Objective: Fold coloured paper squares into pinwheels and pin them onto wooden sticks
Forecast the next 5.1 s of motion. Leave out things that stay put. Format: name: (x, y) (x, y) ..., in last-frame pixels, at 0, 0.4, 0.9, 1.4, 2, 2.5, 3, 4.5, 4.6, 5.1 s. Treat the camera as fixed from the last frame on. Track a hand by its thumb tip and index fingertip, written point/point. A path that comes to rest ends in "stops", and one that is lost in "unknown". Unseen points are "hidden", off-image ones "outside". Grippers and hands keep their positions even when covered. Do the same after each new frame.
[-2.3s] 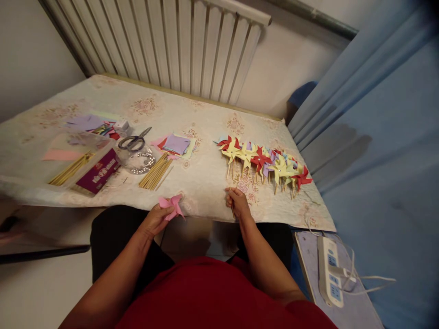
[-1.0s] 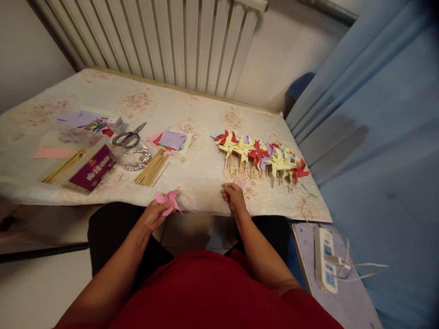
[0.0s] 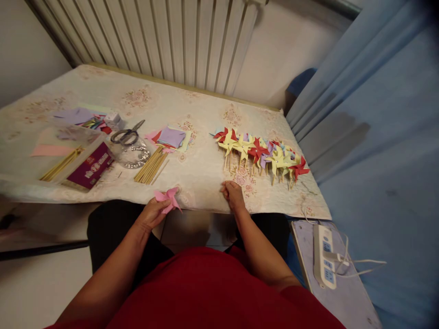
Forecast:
wooden stick: (228, 196) (228, 197) (228, 196) (228, 196) (228, 193) (222, 189) (217, 183) (229, 191) stops
right hand: (226, 183)/(223, 184) (226, 183)/(223, 184) (226, 183)/(223, 184) (225, 184)/(223, 184) (228, 178)/(227, 180) (232, 188)/(233, 185) (220, 185)/(217, 187) (228, 181)/(227, 185) stops

